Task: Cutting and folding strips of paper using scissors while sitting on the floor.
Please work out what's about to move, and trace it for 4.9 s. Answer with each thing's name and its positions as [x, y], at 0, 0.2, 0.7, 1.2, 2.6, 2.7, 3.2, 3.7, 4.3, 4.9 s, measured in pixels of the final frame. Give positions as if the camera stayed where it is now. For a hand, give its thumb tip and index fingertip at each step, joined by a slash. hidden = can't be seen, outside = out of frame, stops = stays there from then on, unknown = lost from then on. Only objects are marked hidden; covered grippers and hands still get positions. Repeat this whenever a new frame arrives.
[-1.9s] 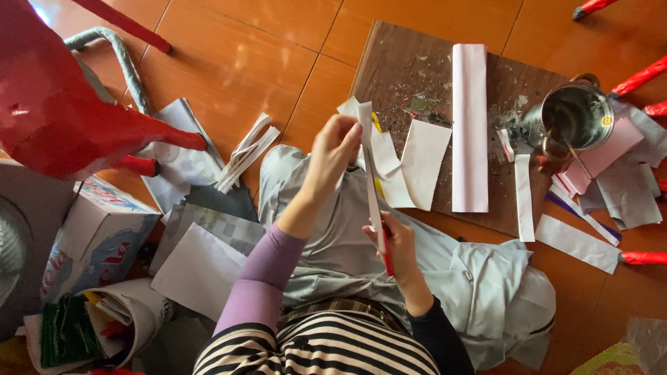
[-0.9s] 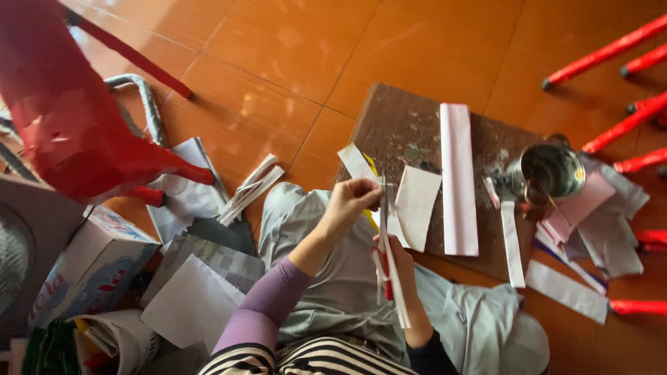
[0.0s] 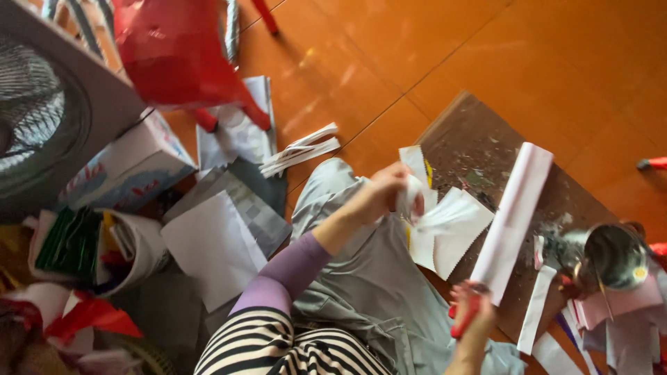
red-handled scissors: [469, 305] [490, 289] [512, 290] [487, 282] [504, 319] [506, 321] [512, 317] stops
narrow white paper strip: [413, 196] [450, 266] hidden hidden hidden hidden hidden hidden hidden hidden
layered white and yellow paper strips: [419, 177] [419, 177] [419, 177] [419, 177] [419, 177] [419, 177] [478, 206] [461, 203] [505, 230] [476, 224]
left hand: [405, 182]/[411, 181] [446, 260]/[447, 259] [395, 234]/[408, 226] [300, 149]/[299, 147] [387, 196]/[373, 189] [386, 190]/[378, 184] [445, 199]/[440, 190] [429, 209]/[426, 209] [451, 219]/[455, 214] [446, 219]/[448, 214]
right hand: [467, 287]/[461, 282] [466, 285]/[476, 277] [488, 281]/[516, 272] [469, 276]/[473, 273] [495, 323]/[507, 325] [498, 323]/[513, 324] [451, 253]/[461, 245] [440, 220]/[456, 223] [483, 235]/[476, 237] [438, 259]/[431, 265]

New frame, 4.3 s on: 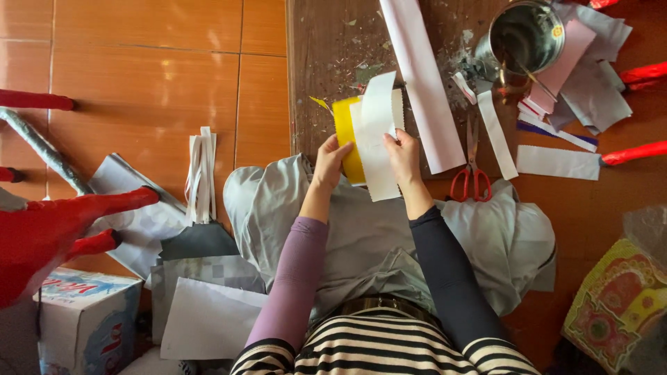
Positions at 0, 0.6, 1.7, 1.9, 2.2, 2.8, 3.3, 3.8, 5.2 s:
layered white and yellow paper strips: [371, 138] [358, 142] [368, 127] [361, 135] [376, 142] [362, 180] [375, 222] [370, 228] [378, 234]
left hand: [351, 143]/[353, 134] [353, 142]/[352, 136] [371, 149]/[377, 156] [371, 147]/[381, 155] [374, 158]/[375, 154] [366, 147]/[385, 155] [387, 195]/[416, 216] [389, 199]/[418, 210] [399, 204]/[430, 211]
right hand: [384, 133]/[381, 139] [376, 180]/[377, 188] [389, 162]/[385, 146] [384, 165]/[386, 144] [399, 162]/[399, 151] [369, 221]/[363, 196] [420, 192]/[429, 175] [435, 212]/[440, 206] [433, 207]/[437, 205]

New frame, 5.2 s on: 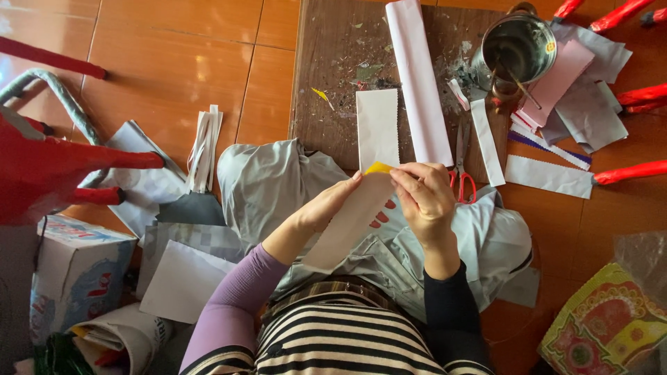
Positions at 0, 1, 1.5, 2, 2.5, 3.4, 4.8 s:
layered white and yellow paper strips: [351, 217] [352, 210] [363, 187] [366, 184] [366, 182] [368, 178] [380, 187]
left hand: [359, 171]/[392, 187] [357, 177]/[367, 177] [350, 172]/[352, 163] [355, 176]/[361, 177] [357, 178]/[363, 175] [360, 179]/[358, 155] [363, 207]/[371, 174]
right hand: [391, 178]/[391, 171] [383, 174]/[394, 151] [388, 175]/[392, 167] [390, 174]/[394, 171] [385, 174]/[390, 174] [382, 175]/[382, 166] [415, 157]/[415, 153]

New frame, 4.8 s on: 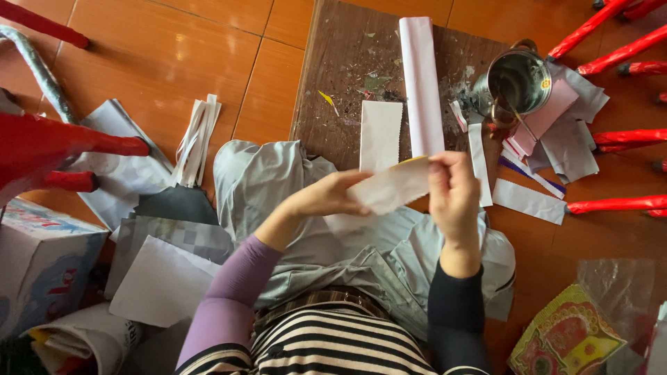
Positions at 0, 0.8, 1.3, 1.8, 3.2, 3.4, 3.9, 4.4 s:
layered white and yellow paper strips: [388, 190] [407, 179] [397, 179] [383, 201] [417, 216] [409, 214] [413, 213] [403, 218]
left hand: [367, 207]/[378, 175] [357, 179]/[360, 160] [352, 171]/[355, 153] [327, 182]/[336, 181] [411, 220]/[417, 223] [407, 218]/[412, 220] [408, 210]/[411, 220] [403, 209]/[402, 226]
right hand: [429, 164]/[429, 160] [479, 179]/[475, 178] [462, 190]/[460, 187] [447, 223]/[444, 214] [430, 209]/[424, 199] [419, 205]/[415, 202] [423, 201]/[414, 201] [427, 193]/[424, 198]

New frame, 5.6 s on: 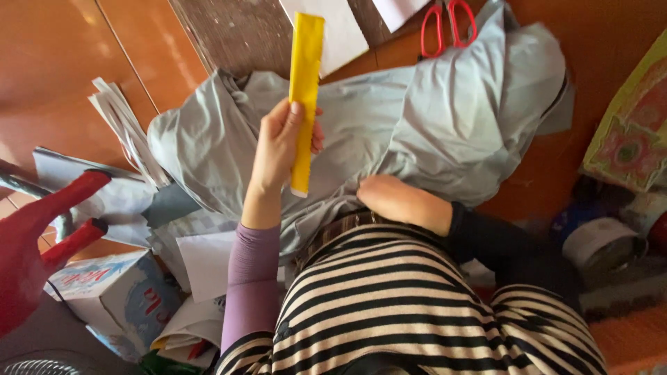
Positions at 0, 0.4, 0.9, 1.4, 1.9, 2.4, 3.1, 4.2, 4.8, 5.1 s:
layered white and yellow paper strips: [304, 102] [309, 108] [367, 67] [390, 38] [384, 74] [355, 132] outside outside stops
wide white paper with serrated edge: [336, 31] [336, 31] [336, 31] [336, 31] [336, 31] [336, 31] [336, 31] outside [587, 6] [587, 6]
long pale pink folded paper: [398, 10] [398, 10] [398, 10] [398, 10] [398, 10] [398, 10] [398, 10] [398, 10] outside outside
left hand: [294, 102]/[317, 112] [300, 103]/[320, 111] [332, 115]/[351, 128] [332, 110]/[350, 126] [330, 117]/[331, 118] [319, 138]/[322, 134] [254, 83]/[253, 82] [318, 27]/[326, 21] outside/[327, 0] [333, 4]/outside
right hand: [369, 202]/[372, 204] [350, 178]/[354, 176] [366, 42]/[361, 46] [342, 85]/[340, 91] [380, 58]/[386, 60] [380, 135]/[360, 113] [521, 2]/outside outside outside [488, 0]/outside

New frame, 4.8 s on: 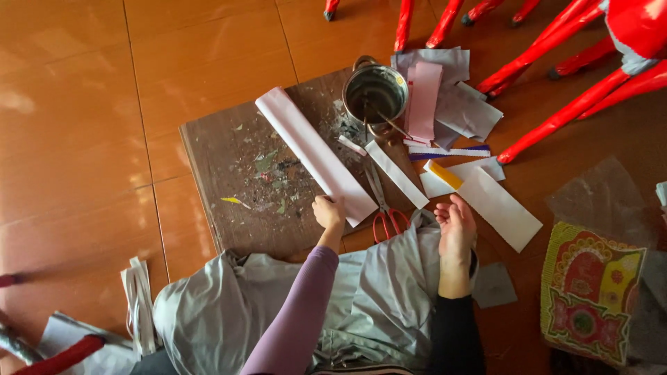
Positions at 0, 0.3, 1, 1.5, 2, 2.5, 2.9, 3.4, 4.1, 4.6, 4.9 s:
long pale pink folded paper: [316, 156] [319, 171] [254, 261] [241, 281] [245, 296] [274, 317] [287, 261] [290, 251] [250, 339] [280, 323] [287, 323]
left hand: [342, 196]/[328, 199] [330, 204]/[325, 198] [282, 263]/[286, 246] [270, 268]/[274, 258] [269, 260]/[270, 245] [269, 235]/[272, 239] [267, 237]/[266, 228] [268, 252]/[270, 255] [279, 280]/[279, 270] [284, 268]/[282, 251] [281, 267]/[276, 246]
right hand: [454, 205]/[451, 195] [430, 208]/[424, 202] [320, 245]/[315, 227] [315, 258]/[312, 253] [313, 253]/[313, 249] [318, 224]/[310, 233] [347, 204]/[331, 205] [378, 212]/[369, 210] [289, 277]/[288, 272] [287, 270]/[289, 266] [287, 269]/[291, 267]

